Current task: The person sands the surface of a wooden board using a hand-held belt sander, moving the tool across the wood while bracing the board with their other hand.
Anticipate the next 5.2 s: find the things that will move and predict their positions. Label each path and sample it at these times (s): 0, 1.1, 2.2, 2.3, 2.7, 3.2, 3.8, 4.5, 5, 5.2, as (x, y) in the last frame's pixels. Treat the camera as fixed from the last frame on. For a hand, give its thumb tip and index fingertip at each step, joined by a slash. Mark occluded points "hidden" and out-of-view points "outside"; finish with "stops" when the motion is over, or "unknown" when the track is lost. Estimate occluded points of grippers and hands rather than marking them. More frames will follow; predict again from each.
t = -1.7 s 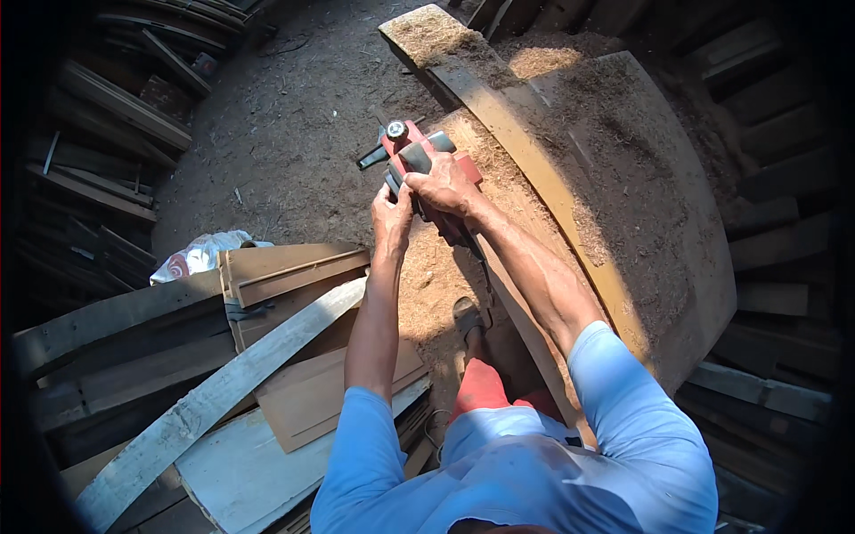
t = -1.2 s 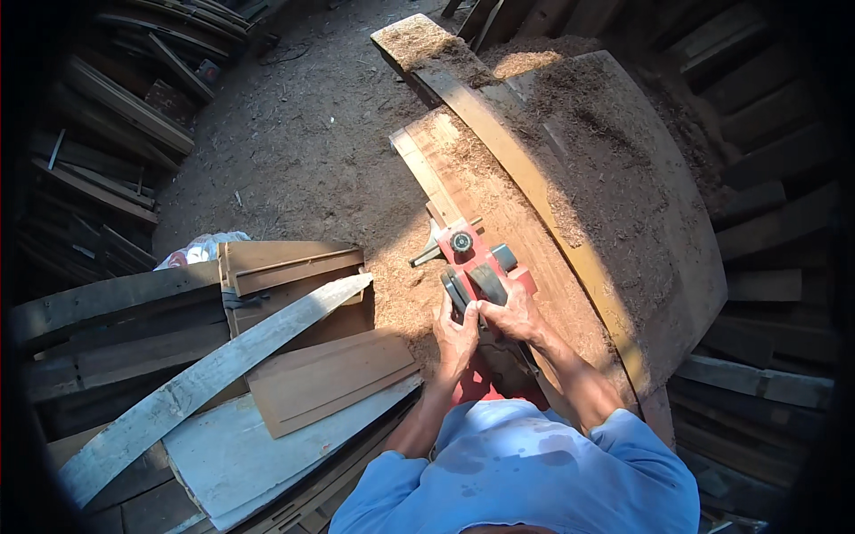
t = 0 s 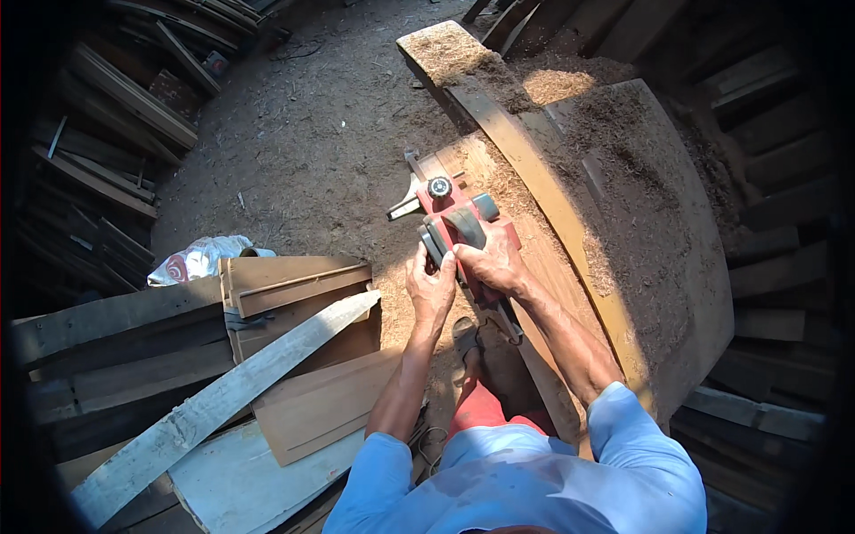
red hand-held electric planer/sander: (458, 224) (489, 293) (439, 188) (437, 206) (513, 331) (542, 409) (455, 235) (554, 427) (519, 361) (486, 289)
left hand: (450, 256)/(425, 242) (489, 320)/(472, 299) (425, 210)/(424, 202) (427, 227)/(425, 219) (501, 357)/(489, 337) (533, 430)/(520, 411) (440, 253)/(438, 244) (543, 446)/(530, 431) (506, 380)/(495, 366) (471, 310)/(468, 299)
right hand: (455, 249)/(455, 231) (495, 326)/(494, 301) (432, 208)/(429, 195) (433, 227)/(430, 214) (509, 365)/(509, 343) (539, 443)/(543, 428) (450, 261)/(451, 251) (550, 458)/(552, 443) (516, 396)/(519, 377) (478, 322)/(478, 306)

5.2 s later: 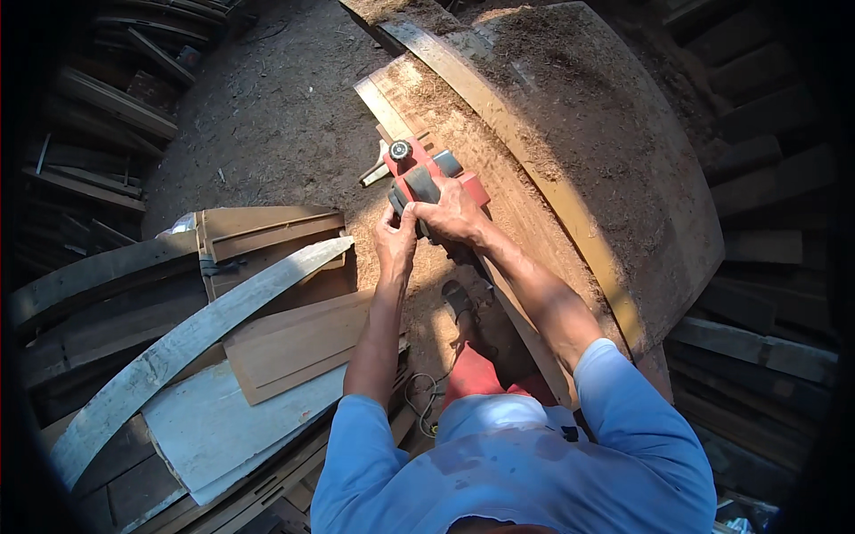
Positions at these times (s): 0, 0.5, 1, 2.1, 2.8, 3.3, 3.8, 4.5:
red hand-held electric planer/sander: (422, 183) (465, 243) (533, 362) (498, 294) (512, 323) (418, 173) (498, 283) (483, 273)
left hand: (410, 206)/(409, 200) (452, 266)/(445, 256) (523, 383)/(510, 364) (486, 318)/(476, 302) (499, 346)/(487, 330) (398, 193)/(409, 189) (481, 308)/(464, 295) (474, 299)/(457, 285)
right hand: (414, 211)/(417, 201) (460, 276)/(459, 258) (534, 397)/(535, 381) (495, 328)/(498, 310) (509, 359)/(508, 344) (411, 201)/(417, 191) (488, 321)/(488, 300) (477, 308)/(483, 295)

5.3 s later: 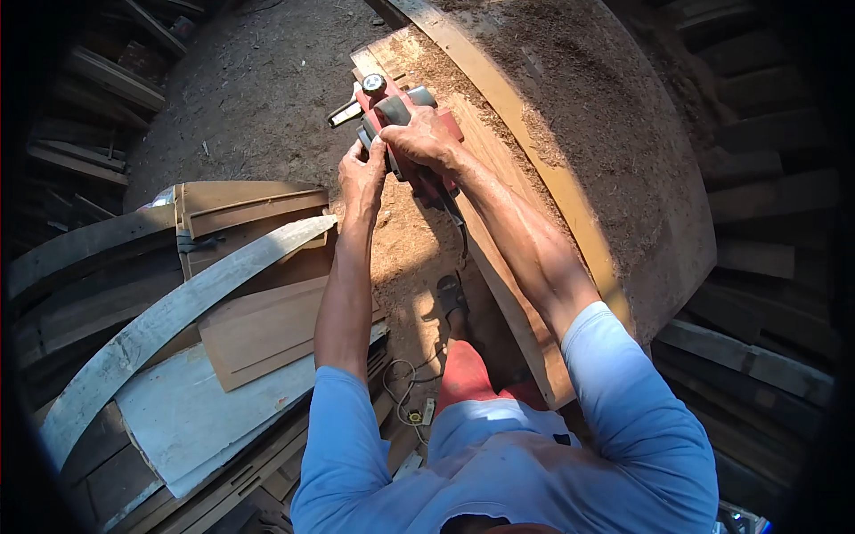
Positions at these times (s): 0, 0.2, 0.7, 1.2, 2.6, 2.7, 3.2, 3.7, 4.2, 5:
red hand-held electric planer/sander: (397, 120) (436, 184) (532, 378) (471, 243) (518, 344) (501, 308) (492, 281) (545, 409) (501, 313) (516, 337)
left hand: (383, 138)/(380, 137) (418, 209)/(416, 200) (520, 396)/(505, 378) (451, 266)/(448, 253) (503, 362)/(493, 345) (482, 322)/(474, 309) (472, 296)/(473, 286) (532, 424)/(522, 410) (461, 331)/(477, 320) (499, 356)/(487, 341)
right hand: (388, 137)/(396, 116) (426, 215)/(426, 194) (531, 413)/(532, 391) (467, 278)/(463, 257) (516, 384)/(518, 370) (497, 346)/(495, 324) (486, 318)/(484, 295) (545, 442)/(547, 427) (499, 351)/(495, 331) (514, 374)/(512, 351)

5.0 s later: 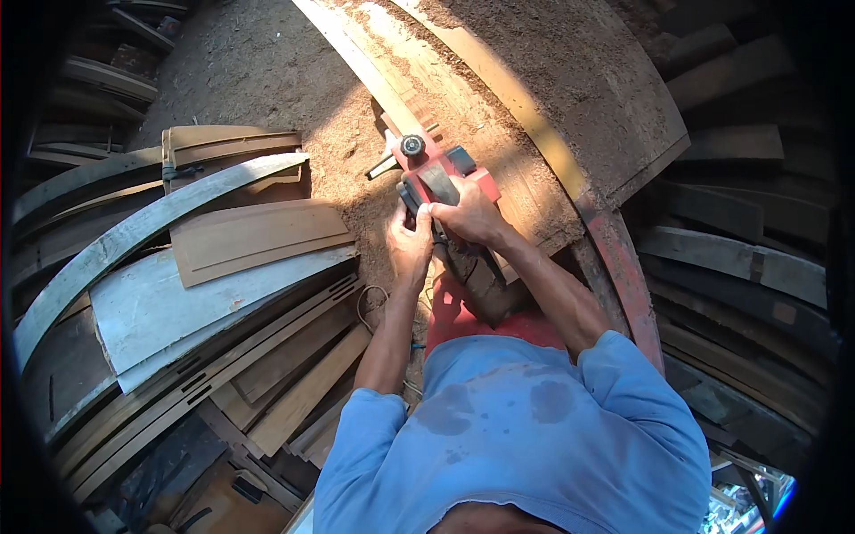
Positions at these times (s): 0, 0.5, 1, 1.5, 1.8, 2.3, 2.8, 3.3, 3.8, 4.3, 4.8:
red hand-held electric planer/sander: (436, 180) (483, 261) (390, 121) (350, 68) (395, 118) (499, 286) (430, 173) (490, 267) (454, 216) (397, 121) (484, 247)
left hand: (424, 207)/(413, 197) (475, 287)/(458, 272) (366, 147)/(372, 144) (335, 85)/(338, 84) (387, 140)/(385, 137) (486, 311)/(471, 294) (416, 196)/(413, 188) (476, 292)/(461, 275) (446, 239)/(436, 226) (391, 140)/(388, 136) (477, 274)/(458, 260)
right hand: (430, 209)/(432, 194) (484, 299)/(490, 285) (383, 141)/(383, 130) (334, 76)/(336, 63) (390, 140)/(385, 119) (500, 321)/(504, 306) (424, 202)/(428, 190) (486, 305)/(491, 289) (450, 247)/(458, 235) (390, 140)/(399, 144) (483, 282)/(488, 268)

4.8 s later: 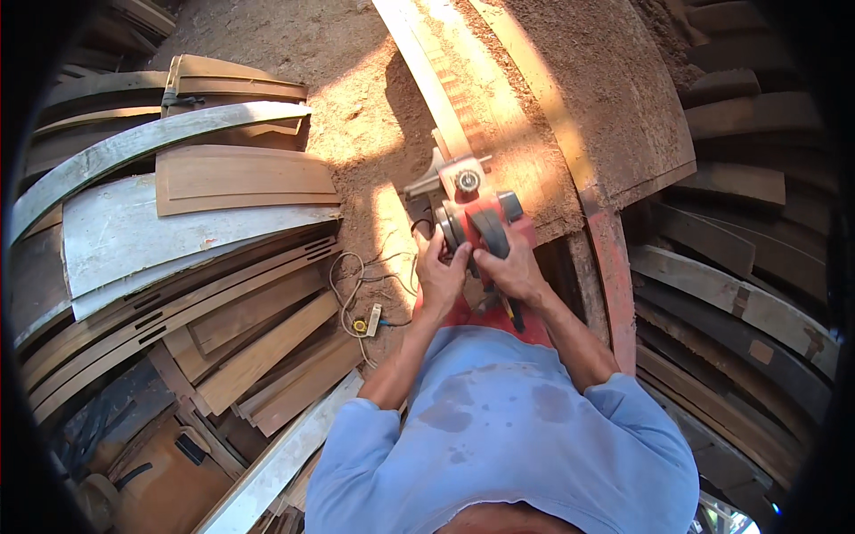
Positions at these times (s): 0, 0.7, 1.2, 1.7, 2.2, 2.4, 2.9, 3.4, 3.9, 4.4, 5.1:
red hand-held electric planer/sander: (481, 219) (445, 147) (386, 17) (422, 97) (493, 263) (476, 215) (454, 143) (484, 236) (419, 83) outside outside
left hand: (468, 247)/(449, 230) (430, 172)/(416, 161) (357, 33)/(369, 46) (410, 119)/(405, 114) (476, 288)/(457, 268) (461, 238)/(448, 223) (435, 166)/(419, 155) (470, 261)/(449, 242) (409, 114)/(388, 103) (362, 6)/(355, 8) (425, 44)/(424, 54)
right hand: (475, 252)/(482, 240) (440, 174)/(445, 167) (373, 19)/(376, 20) (416, 115)/(418, 112) (488, 300)/(495, 287) (470, 249)/(476, 238) (443, 166)/(447, 158) (478, 271)/(484, 260) (406, 96)/(411, 90) outside outside

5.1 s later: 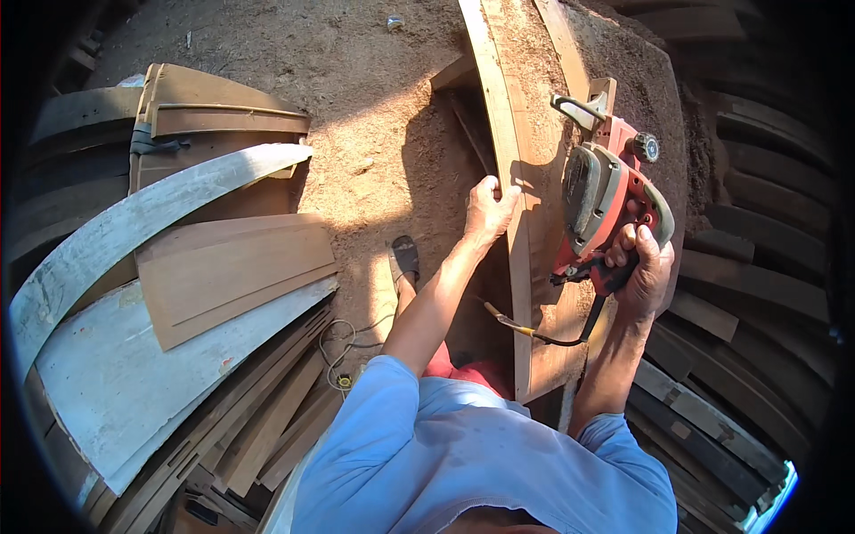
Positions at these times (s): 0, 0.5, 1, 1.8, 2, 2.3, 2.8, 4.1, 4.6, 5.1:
red hand-held electric planer/sander: (608, 190) (547, 295) (515, 284) (488, 70) (480, 23) (498, 98) (491, 110) (436, 228) (468, 227) (512, 245)
left hand: (517, 192)/(508, 198) (438, 321)/(430, 310) (494, 312)/(464, 285) (461, 99)/(438, 83) (461, 44)/(446, 36) (471, 130)/(447, 110) (471, 147)/(446, 126) (495, 87)/(482, 94) (430, 244)/(398, 221) (488, 275)/(464, 245)
right hand: (643, 225)/(632, 202) (552, 331)/(549, 313) (516, 327)/(516, 309) (488, 81)/(481, 75) (484, 27)/(477, 24) (502, 120)/(495, 107) (499, 138)/(492, 119) (420, 276)/(415, 247) (471, 278)/(465, 243) (507, 288)/(505, 264)

